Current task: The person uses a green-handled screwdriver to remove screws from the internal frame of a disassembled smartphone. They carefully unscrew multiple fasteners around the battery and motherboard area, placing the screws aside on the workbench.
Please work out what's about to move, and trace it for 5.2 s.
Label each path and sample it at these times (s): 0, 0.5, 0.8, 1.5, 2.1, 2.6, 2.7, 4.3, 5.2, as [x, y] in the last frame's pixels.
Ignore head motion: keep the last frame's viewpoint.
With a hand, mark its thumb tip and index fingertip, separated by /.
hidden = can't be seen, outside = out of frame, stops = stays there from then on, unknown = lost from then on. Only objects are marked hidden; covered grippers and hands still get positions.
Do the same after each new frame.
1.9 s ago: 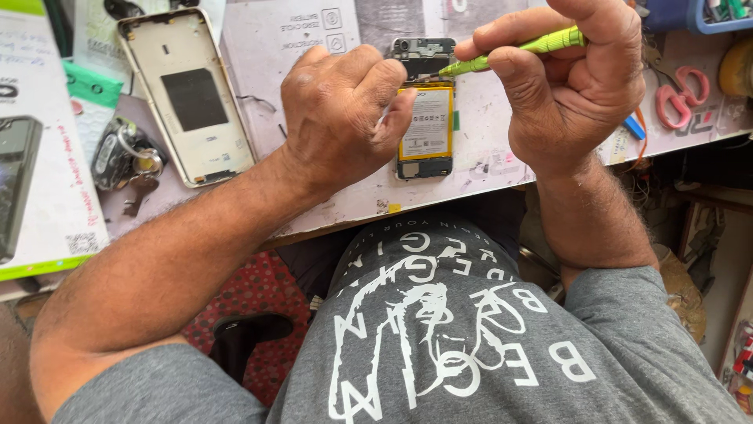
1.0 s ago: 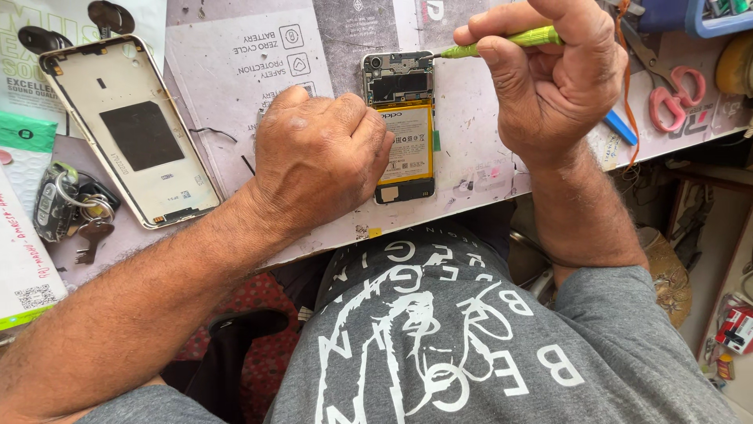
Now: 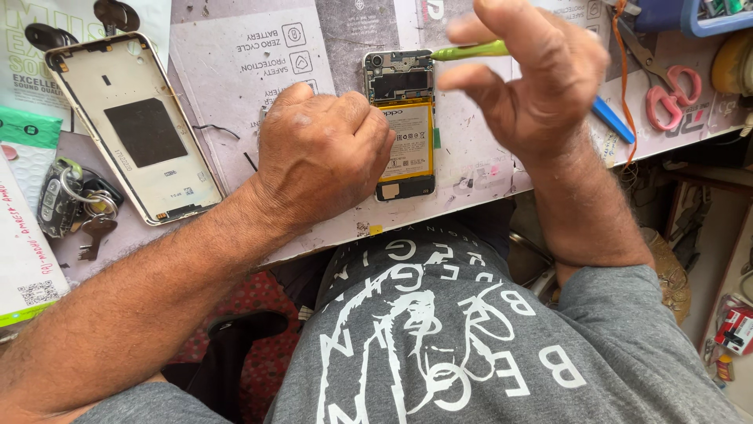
green-handled screwdriver: [482, 49] [467, 41] [472, 46] [479, 43] [485, 36] [469, 25] [471, 39] [467, 44] [256, 66]
left hand: [391, 128]/[363, 142] [395, 139]/[364, 145] [396, 138]/[364, 147] [402, 145]/[374, 144] [398, 154]/[370, 147] [393, 151]/[366, 144] [393, 152]/[366, 146] [392, 164]/[379, 156] [408, 219]/[383, 212]
right hand: [449, 70]/[481, 10] [442, 58]/[463, 1] [444, 54]/[462, 6] [457, 51]/[474, 1] [447, 43]/outside [454, 42]/outside [455, 43]/outside [454, 31]/[484, 11] [246, 79]/[228, 20]

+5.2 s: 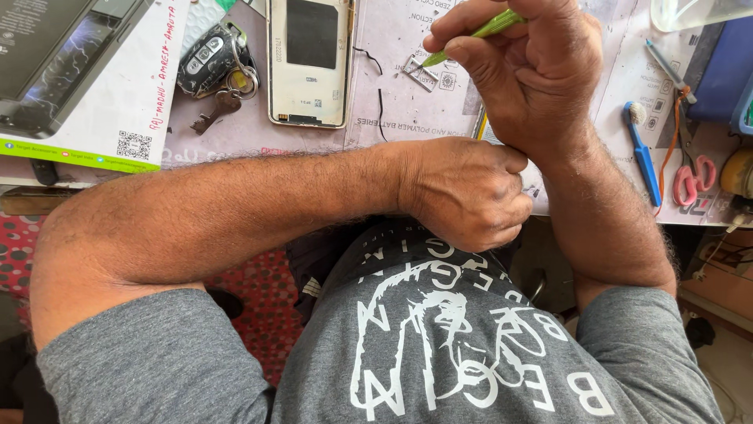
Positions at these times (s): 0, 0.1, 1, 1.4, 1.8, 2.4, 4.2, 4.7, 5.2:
green-handled screwdriver: [476, 35] [464, 36] [649, 67] [663, 110] [654, 115] [661, 113] [575, 184] [570, 183] [569, 180]
left hand: [497, 220]/[476, 207] [499, 218]/[477, 207] [526, 125]/[519, 107] [521, 108]/[522, 85] [520, 108]/[525, 97] [530, 105]/[523, 108] unknown
right hand: [453, 44]/outside [440, 46]/outside [622, 74]/[709, 16] [639, 114]/[729, 81] [630, 120]/[726, 79] [634, 119]/[730, 75] [554, 189]/[611, 164] [550, 185]/[608, 162] [550, 184]/[606, 159]

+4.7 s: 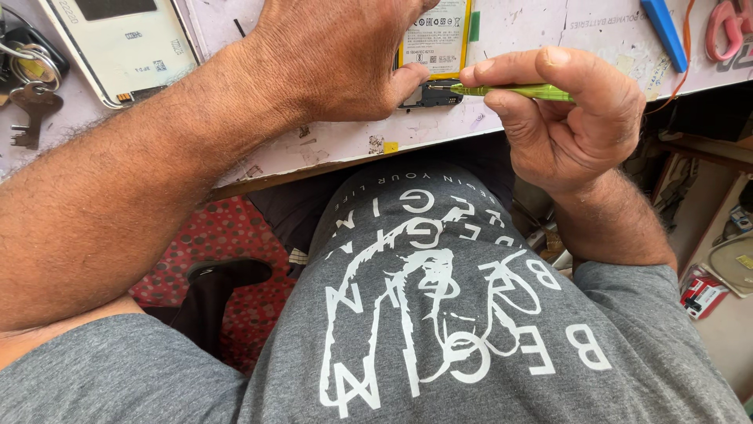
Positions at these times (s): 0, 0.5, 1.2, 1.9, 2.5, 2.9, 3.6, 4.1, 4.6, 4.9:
green-handled screwdriver: [518, 91] [517, 87] [515, 80] [519, 77] [521, 69] [516, 78] [455, 104] [477, 94] [470, 100] [468, 102]
right hand: [497, 99]/[560, 47] [498, 97]/[560, 43] [501, 85]/[561, 26] [506, 82]/[569, 23] [509, 80]/[573, 12] [500, 85]/[564, 26] [444, 141]/[468, 90] [462, 107]/[496, 62] [478, 107]/[481, 78] [467, 115]/[484, 75]

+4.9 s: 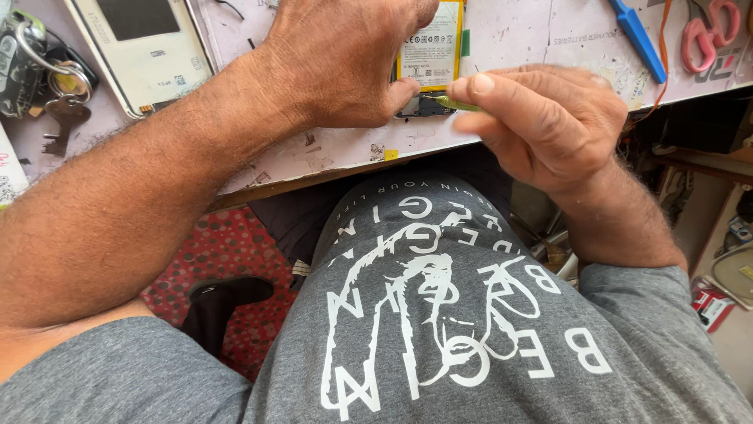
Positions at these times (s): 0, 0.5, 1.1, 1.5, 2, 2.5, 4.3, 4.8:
green-handled screwdriver: [462, 105] [477, 97] [472, 102] [470, 105] [473, 98] [457, 103] outside outside
right hand: [462, 118]/[476, 79] [456, 114]/[475, 62] [456, 121]/[478, 69] [454, 122]/[469, 77] [456, 111]/[479, 61] [447, 121]/[462, 80] outside outside

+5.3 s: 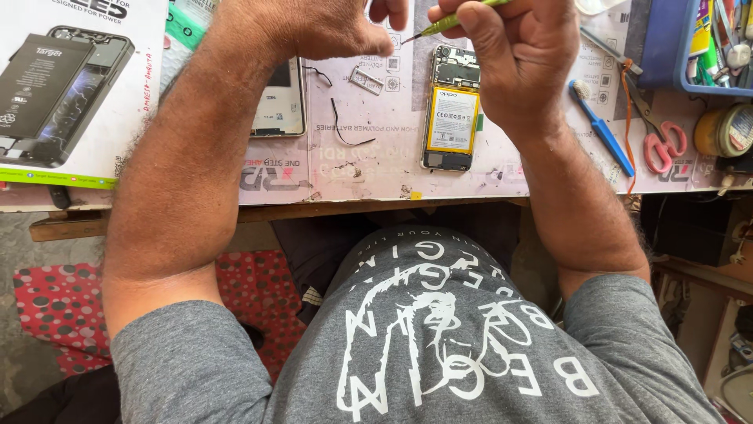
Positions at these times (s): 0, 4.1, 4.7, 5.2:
green-handled screwdriver: [455, 20] [454, 158] [456, 162] [444, 162]
right hand: [470, 12]/outside [439, 171]/[463, 134] [445, 168]/[463, 134] [454, 165]/[448, 133]

